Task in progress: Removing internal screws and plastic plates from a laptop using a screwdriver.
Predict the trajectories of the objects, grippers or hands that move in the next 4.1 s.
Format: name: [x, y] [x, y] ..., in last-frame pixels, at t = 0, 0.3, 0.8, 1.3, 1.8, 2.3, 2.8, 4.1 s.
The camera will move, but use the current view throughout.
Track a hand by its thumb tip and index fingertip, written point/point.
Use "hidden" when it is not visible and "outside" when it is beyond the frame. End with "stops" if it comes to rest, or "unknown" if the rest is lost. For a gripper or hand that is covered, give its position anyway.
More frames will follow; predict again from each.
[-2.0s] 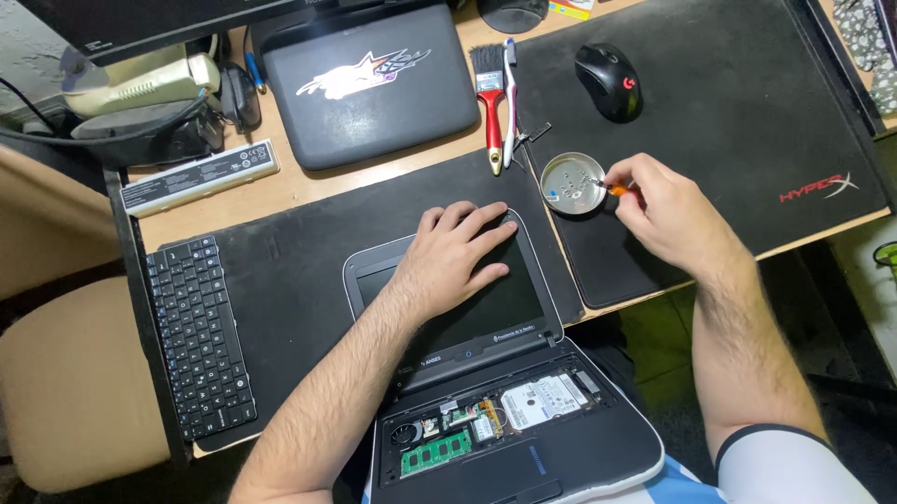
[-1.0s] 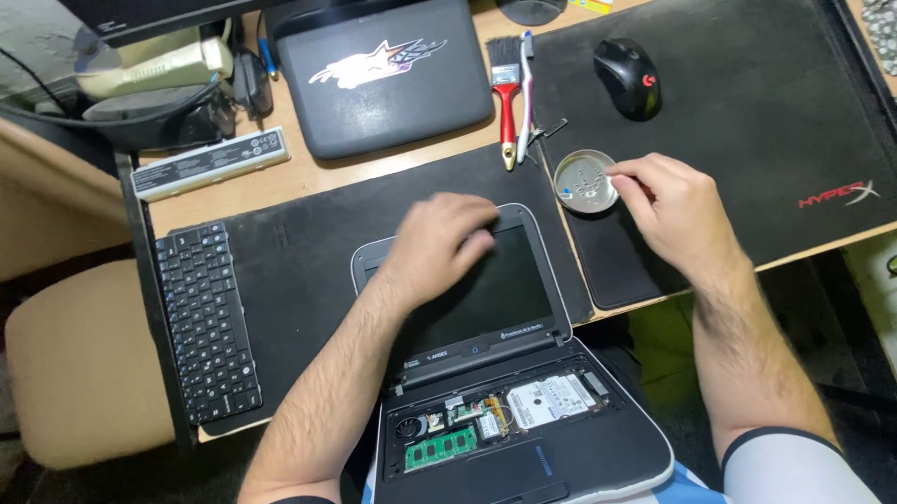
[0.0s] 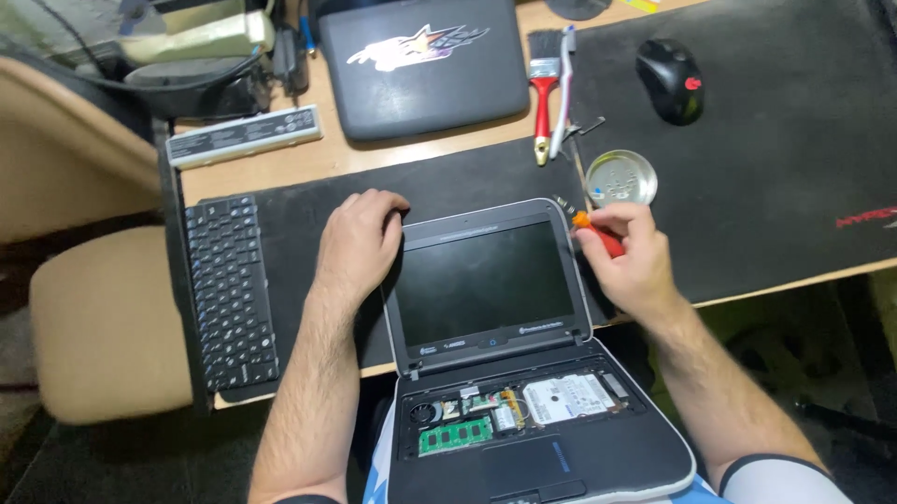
red and orange screwdriver: [594, 231] [539, 187] [377, 194] [377, 214] [375, 214] [363, 226] [362, 218] [368, 219]
left hand: [395, 216]/[406, 209] [375, 227]/[397, 215] [366, 252]/[373, 239] stops
right hand: [582, 228]/[596, 213] [533, 189]/[514, 187] [373, 213]/[369, 171] [376, 228]/[369, 201] [377, 227]/[369, 203] [366, 240]/[354, 221] [350, 217]/[354, 211] [365, 192]/[342, 200]

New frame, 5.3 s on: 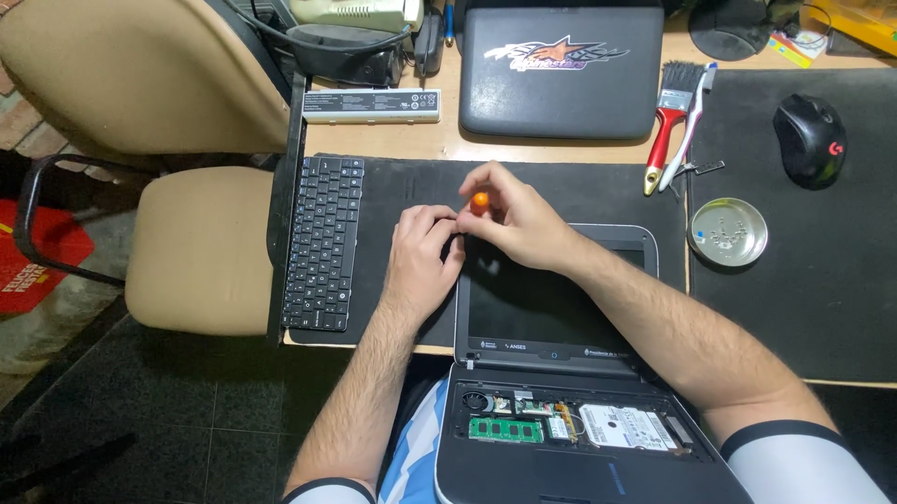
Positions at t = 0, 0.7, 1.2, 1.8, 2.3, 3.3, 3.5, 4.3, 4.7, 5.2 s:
red and orange screwdriver: [478, 204] [555, 203] [823, 225] [715, 320] [691, 372] [694, 380] [700, 384] [689, 370] [689, 366] [692, 374]
left hand: [458, 238]/[461, 233] [460, 236]/[471, 228] [458, 237]/[470, 228] [465, 248]/[473, 227] [466, 277]/[471, 244] stops
right hand: [458, 220]/[458, 191] [532, 222]/[537, 201] [784, 215]/[802, 220] [675, 330]/[740, 292] [660, 369]/[700, 349] [701, 385]/[674, 382] [696, 393]/[674, 387] [715, 361]/[667, 358] [707, 361]/[667, 352] [693, 382]/[681, 362]

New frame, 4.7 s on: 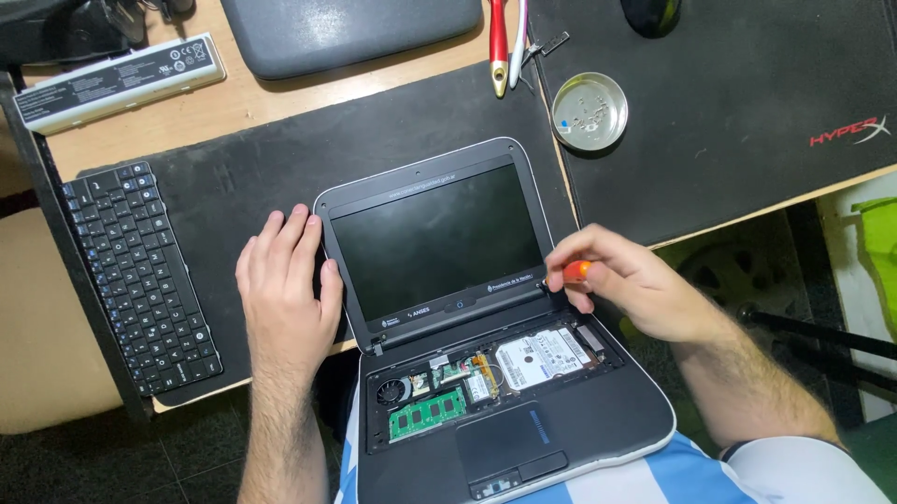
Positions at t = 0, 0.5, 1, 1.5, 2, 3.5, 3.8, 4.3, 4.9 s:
red and orange screwdriver: [573, 273] [576, 282] [570, 286] [563, 271] [584, 257] [400, 292] [377, 312] [385, 325] [378, 362]
left hand: [327, 259]/[319, 221] [329, 258]/[319, 219] [327, 259]/[317, 221] [327, 261]/[317, 222] [327, 260]/[317, 222] [322, 266]/[308, 226] [336, 281]/[321, 238] stops
right hand: [586, 264]/[552, 264] [577, 292]/[566, 271] [572, 287]/[553, 288] [560, 288]/[540, 259] [583, 259]/[569, 234] [401, 312]/[381, 279] [380, 325]/[354, 300] [387, 338]/[366, 321] [382, 366]/[351, 369]

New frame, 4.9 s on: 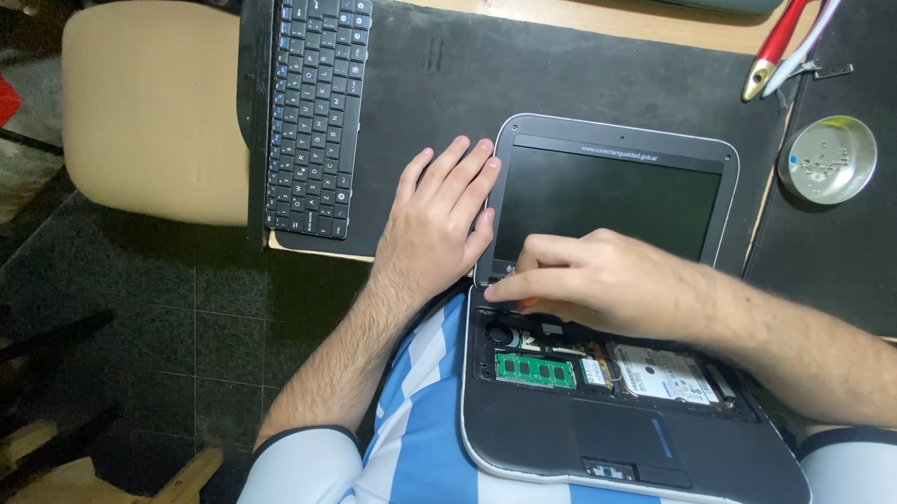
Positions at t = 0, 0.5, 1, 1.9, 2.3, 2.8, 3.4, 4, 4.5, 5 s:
red and orange screwdriver: [526, 301] [519, 292] [519, 282] [519, 280] [518, 274] [525, 280] [524, 249] [841, 177] outside outside
right hand: [524, 306]/[498, 295] [515, 308]/[504, 284] [521, 281]/[507, 297] [526, 266]/[498, 285] [521, 275]/[491, 272] [513, 303]/[513, 276] [530, 241]/[500, 254] [781, 183]/[828, 156] outside outside

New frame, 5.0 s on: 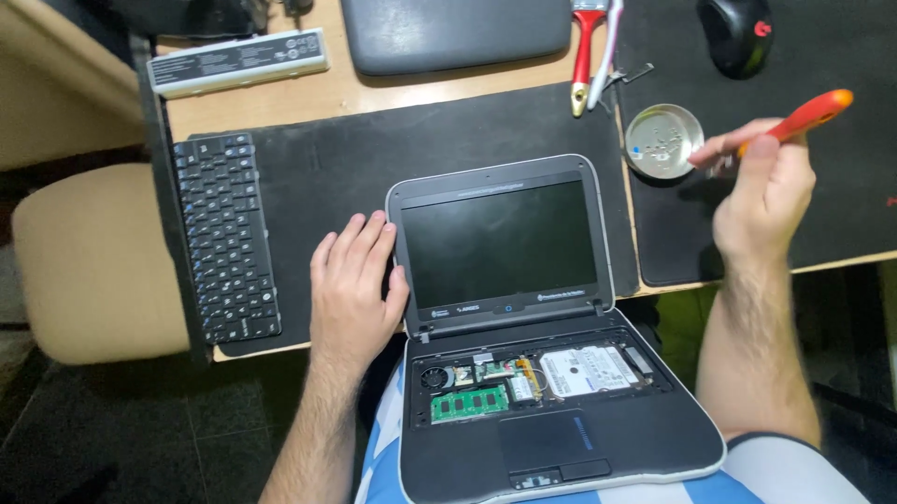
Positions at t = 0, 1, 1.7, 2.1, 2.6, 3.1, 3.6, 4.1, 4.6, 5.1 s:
red and orange screwdriver: [785, 129] [663, 138] [632, 120] [616, 126] [609, 136] [618, 119] [628, 105] [468, 115] [394, 135] [386, 169]
right hand: [767, 130]/[724, 142] [644, 136]/[648, 136] [604, 124]/[649, 82] [588, 136]/[622, 92] [587, 149]/[611, 105] [588, 146]/[626, 80] [594, 135]/[646, 50] [451, 161]/[455, 78] [388, 171]/[375, 106] [392, 183]/[368, 147]

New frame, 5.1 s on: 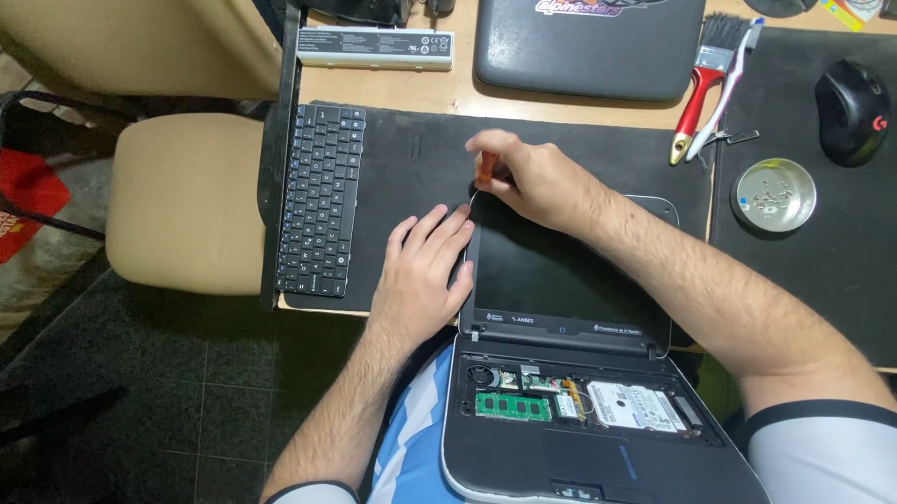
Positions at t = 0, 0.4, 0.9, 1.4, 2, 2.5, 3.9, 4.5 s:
red and orange screwdriver: [485, 167] [490, 134] [580, 134] [584, 140] [582, 145] [585, 138] [663, 142] [657, 147]
left hand: [470, 260]/[473, 226] [464, 262]/[472, 224] [473, 246]/[475, 214] [508, 210]/[503, 186] stops
right hand: [484, 181]/[476, 143] [481, 174]/[473, 105] [556, 162]/[582, 96] [559, 174]/[585, 100] [556, 175]/[583, 108] [557, 175]/[584, 103] [630, 172]/[668, 102] [624, 180]/[664, 105]

